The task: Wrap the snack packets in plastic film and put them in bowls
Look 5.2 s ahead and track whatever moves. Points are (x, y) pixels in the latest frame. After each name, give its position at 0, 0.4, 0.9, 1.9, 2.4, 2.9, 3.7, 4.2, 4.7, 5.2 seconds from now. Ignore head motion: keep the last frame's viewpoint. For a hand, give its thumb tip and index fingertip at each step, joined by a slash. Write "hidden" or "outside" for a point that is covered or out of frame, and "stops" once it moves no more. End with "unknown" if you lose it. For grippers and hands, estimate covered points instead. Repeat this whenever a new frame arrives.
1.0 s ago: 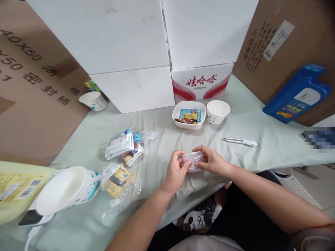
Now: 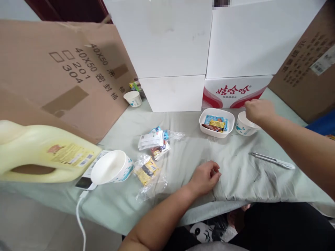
white snack packet: (151, 140) (151, 140) (189, 142) (217, 159) (215, 158) (216, 159) (219, 158) (213, 158) (213, 154) (233, 109)
clear plastic film: (151, 140) (151, 140) (188, 143) (216, 159) (213, 157) (215, 159) (213, 155) (212, 162) (213, 161) (220, 155)
white utility knife: (273, 160) (273, 160) (273, 160) (266, 157) (228, 159) (268, 160) stops
left hand: (219, 175)/(220, 171) (219, 176)/(220, 176) (216, 172)/(218, 171) (220, 177)/(224, 165) (218, 174)/(223, 172) (203, 160)/(201, 155) (219, 193)/(215, 196) (208, 172)/(209, 153) (209, 178)/(206, 148) (208, 179)/(207, 150)
right hand: (238, 106)/(239, 110) (160, 143)/(157, 135) (198, 139)/(201, 136) (262, 156)/(257, 151) (228, 163)/(222, 159) (237, 160)/(237, 144) (241, 160)/(232, 156) (218, 167)/(215, 153) (222, 157)/(219, 147) (239, 119)/(239, 112)

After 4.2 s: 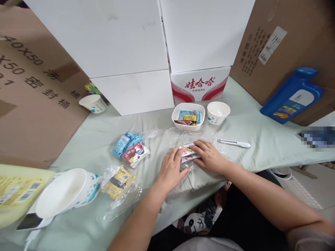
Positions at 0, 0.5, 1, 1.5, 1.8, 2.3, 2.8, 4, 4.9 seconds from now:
white snack packet: (189, 153) (189, 148) (199, 102) (188, 107) (187, 107) (191, 108) stops
clear plastic film: (189, 156) (190, 155) (196, 148) (198, 148) (196, 148) (191, 154) (194, 166) (192, 159) (197, 162)
left hand: (186, 167)/(184, 149) (188, 173)/(181, 144) (188, 173)/(182, 146) (188, 175)/(183, 147) (188, 175)/(183, 148) (185, 187)/(182, 171) (173, 181)/(172, 185) (167, 160)/(168, 155) (198, 179)/(199, 160)
right hand: (195, 160)/(190, 147) (197, 150)/(193, 141) (206, 111)/(205, 104) (192, 108)/(192, 104) (190, 110)/(189, 108) (217, 169)/(209, 162) (228, 179)/(226, 174) (215, 147)/(214, 141) (215, 145)/(214, 139)

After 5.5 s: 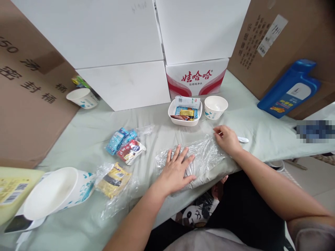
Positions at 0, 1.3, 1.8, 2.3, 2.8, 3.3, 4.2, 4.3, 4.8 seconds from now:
clear plastic film: (196, 158) (190, 151) (190, 152) (189, 151) (190, 151) (195, 158) (190, 157) (189, 157) (193, 147)
left hand: (194, 177)/(194, 157) (165, 161)/(166, 163) (164, 149)/(164, 150) (176, 154)/(177, 150) (189, 163)/(191, 156) (207, 179)/(214, 168) (195, 158)/(193, 153) (195, 158)/(193, 153) (193, 165)/(187, 149)
right hand: (215, 133)/(213, 131) (217, 151)/(217, 152) (215, 143)/(216, 145) (204, 155)/(201, 148) (218, 147)/(216, 147) (215, 161)/(208, 161) (186, 146)/(187, 147) (186, 145)/(186, 143) (192, 136)/(195, 136)

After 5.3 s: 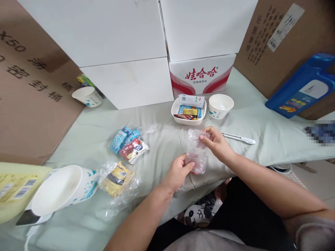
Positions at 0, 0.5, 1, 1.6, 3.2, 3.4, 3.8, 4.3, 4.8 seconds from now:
clear plastic film: (197, 151) (198, 154) (190, 156) (189, 158) hidden hidden hidden hidden hidden
blue cracker packet: (133, 135) (133, 135) (133, 135) (133, 135) (133, 135) (133, 135) (132, 136) (151, 130) (171, 140)
clear plastic film: (140, 132) (140, 132) (140, 132) (140, 132) (140, 132) (140, 132) (137, 134) (155, 128) (176, 138)
light blue wrapped snack packet: (120, 139) (120, 139) (120, 139) (120, 139) (120, 139) (120, 139) (120, 139) (144, 129) (168, 134)
left hand: (197, 161)/(198, 159) (200, 164)/(193, 151) (184, 153)/(185, 153) (179, 154)/(182, 155) (192, 163)/(194, 158) (193, 163)/(195, 159) (193, 164)/(195, 159) (194, 162)/(194, 155) (169, 148)/(158, 138)
right hand: (198, 137)/(201, 134) (194, 144)/(198, 143) (193, 153)/(192, 152) (194, 148)/(195, 152) unknown

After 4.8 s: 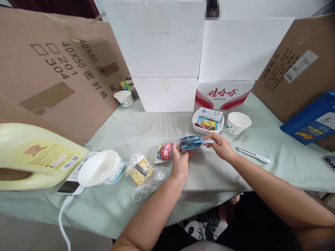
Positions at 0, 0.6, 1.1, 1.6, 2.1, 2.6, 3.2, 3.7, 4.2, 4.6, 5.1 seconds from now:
white utility knife: (253, 155) (253, 155) (253, 155) (253, 155) (253, 155) (236, 148) (249, 150) (266, 153) stops
blue cracker packet: (192, 144) (202, 147) (215, 158) (214, 160) (215, 163) (218, 155) (221, 155) (219, 154) (219, 154) (213, 156) (215, 156)
clear plastic film: (195, 144) (202, 148) (214, 158) (212, 159) (212, 164) (215, 155) (219, 156) (212, 152) (215, 154) (210, 153) (214, 152)
light blue wrapped snack packet: (189, 139) (196, 136) (196, 136) (196, 135) (166, 138) stops
left hand: (188, 152)/(179, 142) (199, 154)/(192, 151) (208, 170)/(215, 161) (203, 149)/(211, 144) (211, 164)/(212, 151) (208, 164)/(214, 158) (205, 159)/(207, 156) (199, 157)/(199, 156) (200, 158)/(202, 155) (199, 157)/(201, 154) (201, 159)/(203, 148)
right hand: (208, 143)/(203, 140) (213, 149)/(208, 140) (218, 152)/(216, 146) (220, 164)/(210, 158) (216, 158)/(213, 155) (237, 152)/(231, 149) (244, 149)/(237, 144) (227, 169)/(219, 171) (229, 145)/(224, 142) (217, 158)/(210, 155) (229, 147)/(223, 146)

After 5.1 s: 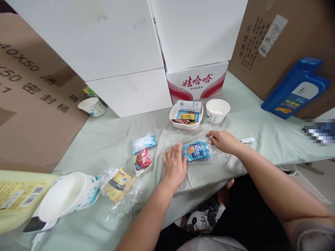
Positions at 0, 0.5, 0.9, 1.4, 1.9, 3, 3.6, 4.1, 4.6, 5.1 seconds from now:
blue cracker packet: (197, 151) (195, 150) (199, 153) (208, 107) (184, 107) stops
clear plastic film: (196, 147) (190, 152) (194, 161) (196, 147) (194, 148) (193, 153) (191, 157) (190, 158) (196, 155) (192, 155)
left hand: (183, 157)/(183, 145) (193, 172)/(194, 170) (190, 168)/(185, 151) stops
right hand: (210, 138)/(205, 138) (196, 152)/(197, 140) (201, 157)/(201, 148) (205, 111)/(211, 104) (191, 103)/(190, 98) (223, 168)/(223, 164) (207, 144)/(208, 143) (206, 144)/(207, 144) (214, 139)/(211, 133) (206, 168)/(199, 141)

